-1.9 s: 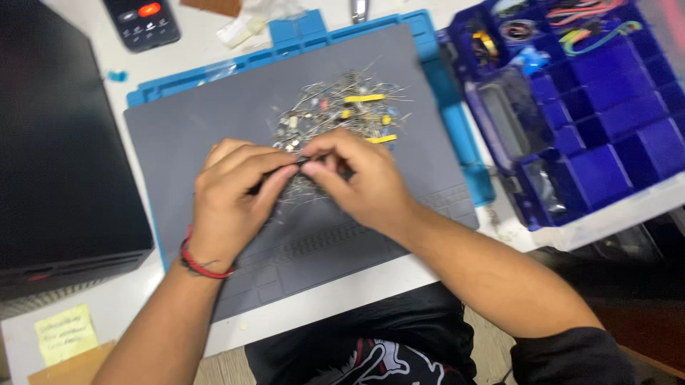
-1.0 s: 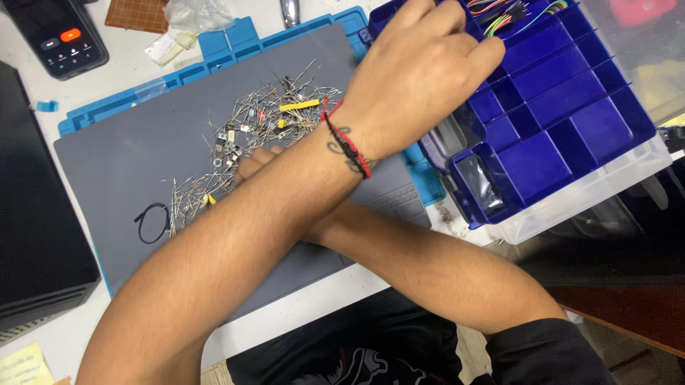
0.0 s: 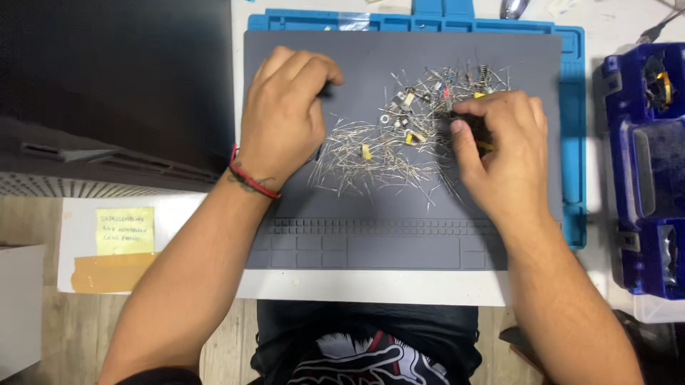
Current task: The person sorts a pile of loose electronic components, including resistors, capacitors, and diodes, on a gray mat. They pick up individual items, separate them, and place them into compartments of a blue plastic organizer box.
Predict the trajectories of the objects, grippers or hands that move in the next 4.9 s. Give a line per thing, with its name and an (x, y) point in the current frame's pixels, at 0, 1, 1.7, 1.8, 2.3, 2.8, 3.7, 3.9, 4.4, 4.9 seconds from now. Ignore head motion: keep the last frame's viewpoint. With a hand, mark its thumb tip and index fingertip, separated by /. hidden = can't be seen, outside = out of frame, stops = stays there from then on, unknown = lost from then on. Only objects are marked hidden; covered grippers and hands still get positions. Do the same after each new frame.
left hand: (302, 97)/(335, 88) (361, 139)/(386, 123) (393, 131)/(391, 125) (388, 131)/(388, 128) (555, 100)/(552, 100) (627, 59)/(639, 68) (343, 78)/(350, 60) (338, 75)/(344, 61) (374, 106)/(374, 97) (395, 131)/(402, 110)
right hand: (457, 126)/(456, 115) (410, 127)/(404, 109) (409, 123)/(405, 113) (405, 129)/(404, 114) (422, 137)/(421, 122) (413, 136)/(396, 108) (469, 117)/(457, 104) (456, 126)/(462, 113) (451, 125)/(453, 109) (460, 104)/(461, 104)

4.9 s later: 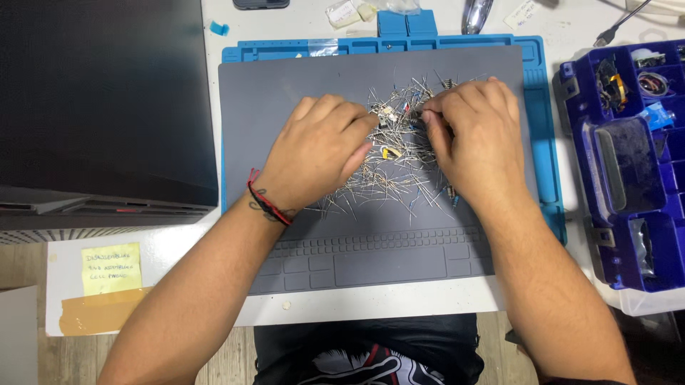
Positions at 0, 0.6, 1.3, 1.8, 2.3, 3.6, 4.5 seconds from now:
black transistor with metal tab: hidden (375, 126) (375, 126) hidden hidden (356, 139) (350, 142)
left hand: (369, 145)/(372, 124) (368, 146)/(361, 140) (364, 133)/(372, 120) (371, 135)/(363, 130) (358, 117)/(363, 118) (367, 138)/(362, 129) (387, 146)/(375, 143)
right hand: (429, 114)/(430, 113) (433, 122)/(432, 107) (417, 127)/(417, 123) (438, 103)/(439, 90) (446, 99)/(444, 89) (417, 113)/(415, 116) (383, 146)/(387, 130)

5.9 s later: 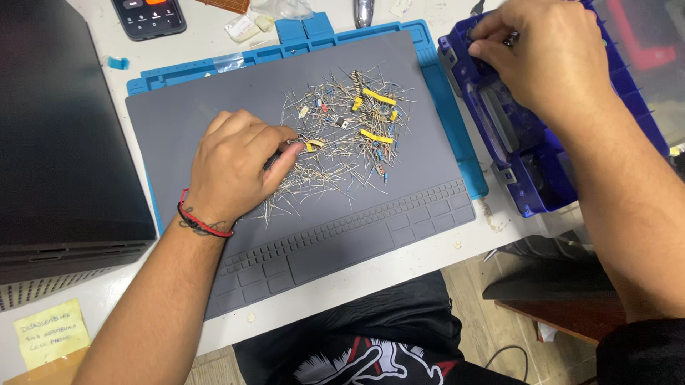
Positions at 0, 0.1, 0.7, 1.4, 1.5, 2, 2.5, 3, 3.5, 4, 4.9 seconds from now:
black transistor with metal tab: (339, 122) (339, 122) (339, 122) (338, 116) (341, 116) (344, 109) (341, 114) (455, 112) (578, 109) (543, 113) (543, 113)
black transistor with metal tab: (287, 144) (286, 145) (270, 131) (288, 139) (288, 140) (279, 141) (282, 136) (291, 132) (302, 137) (317, 153) (345, 182)
left hand: (298, 142)/(293, 143) (297, 142)/(292, 142) (273, 128)/(276, 121) (285, 143)/(280, 139) (285, 145)/(280, 139) (285, 147)/(284, 137) (287, 138)/(282, 130) (288, 132)/(281, 133) (302, 140)/(297, 134) (318, 153)/(307, 153) (338, 182)/(328, 178)
right hand: (476, 47)/(476, 37) (480, 45)/(479, 39) (365, 137)/(366, 126) (345, 119)/(351, 117) (349, 118)/(355, 115) (347, 118)/(344, 102) (344, 118)/(336, 106) (371, 123)/(368, 114) (584, 104)/(585, 102) (515, 164)/(511, 169) (345, 192)/(345, 182)

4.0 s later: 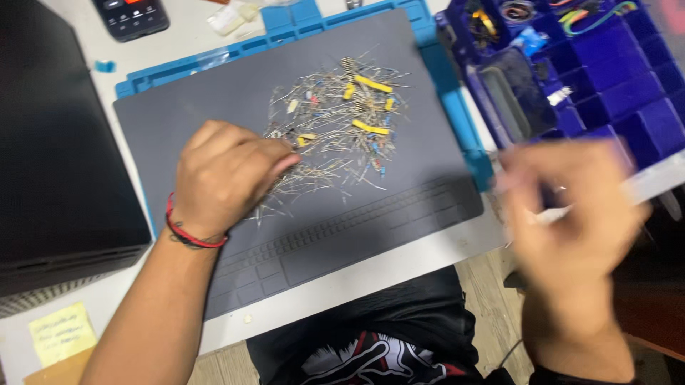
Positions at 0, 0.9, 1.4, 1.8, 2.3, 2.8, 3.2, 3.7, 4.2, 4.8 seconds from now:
black transistor with metal tab: (302, 152) (331, 183) (337, 188) (562, 115) (599, 83) hidden hidden hidden hidden hidden
yellow-taped strip of resistors: (371, 106) (371, 106) (371, 106) (371, 106) (371, 106) (371, 106) (371, 106) (359, 102) (357, 109) (358, 100)
left hand: (299, 155)/(287, 155) (320, 185)/(311, 181) (328, 198)/(310, 197) (324, 181)/(317, 178) (325, 183)/(317, 170) (299, 158)/(290, 152) (254, 130)/(252, 124) (263, 133)/(263, 128) (263, 132)/(262, 126) (266, 133)/(262, 121)
right hand: (516, 160)/(511, 166) (336, 192)/(334, 181) (342, 199)/(338, 186) (556, 119)/(571, 113) (591, 80)/(604, 71) unknown

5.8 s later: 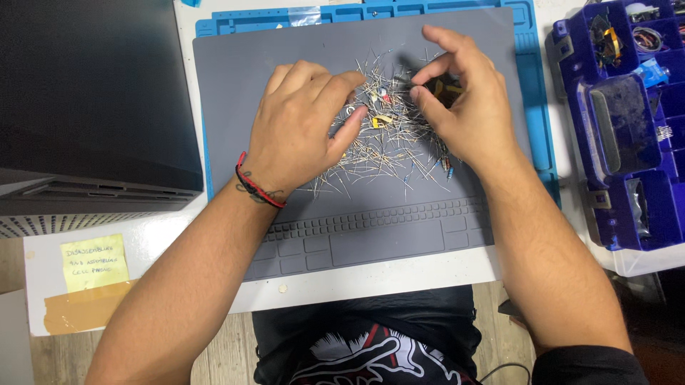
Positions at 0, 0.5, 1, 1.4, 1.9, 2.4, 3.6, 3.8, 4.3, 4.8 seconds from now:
black pin header strip: (411, 84) (381, 104) (373, 113) (385, 132) (383, 113) (384, 110) outside outside hidden hidden
yellow-taped strip of resistors: (449, 94) (456, 99) (462, 104) (467, 108) stops
left hand: (362, 108)/(361, 83) (375, 109)/(371, 108) (378, 117)/(376, 116) (377, 134)/(381, 130) (374, 117)/(381, 110) (371, 121)/(382, 101) (370, 121)/(373, 113) (370, 122)/(373, 113) (369, 117)/(370, 110) (296, 90)/(326, 45)
right hand: (417, 91)/(426, 35) (389, 109)/(392, 83) (392, 115)/(398, 112) (393, 129)/(393, 129) (396, 116)/(389, 109) (389, 115)/(399, 109) outside outside outside (514, 147)/(526, 103)

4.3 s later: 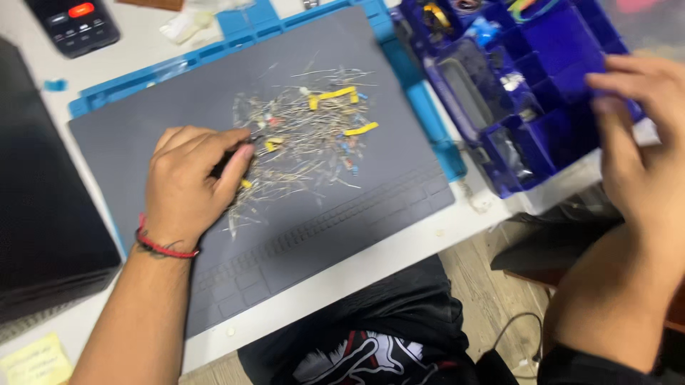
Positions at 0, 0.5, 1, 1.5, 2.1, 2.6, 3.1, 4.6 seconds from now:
small yellow-taped bundle of components: (273, 143) (273, 143) (273, 143) (282, 144) (262, 127) (259, 134) hidden hidden
left hand: (250, 146)/(248, 139) (160, 146)/(168, 98) (126, 146)/(139, 119) (133, 136)/(136, 133) (231, 159)/(234, 152) (258, 168)/(254, 159) (232, 157)/(216, 155) (256, 157)/(238, 162)
right hand: (605, 93)/(595, 83) (368, 138)/(357, 98) (304, 137)/(303, 113) (283, 180)/(280, 157) (280, 168)/(267, 140) (282, 154)/(281, 145) (276, 132)/(269, 132) (271, 150)/(271, 142)

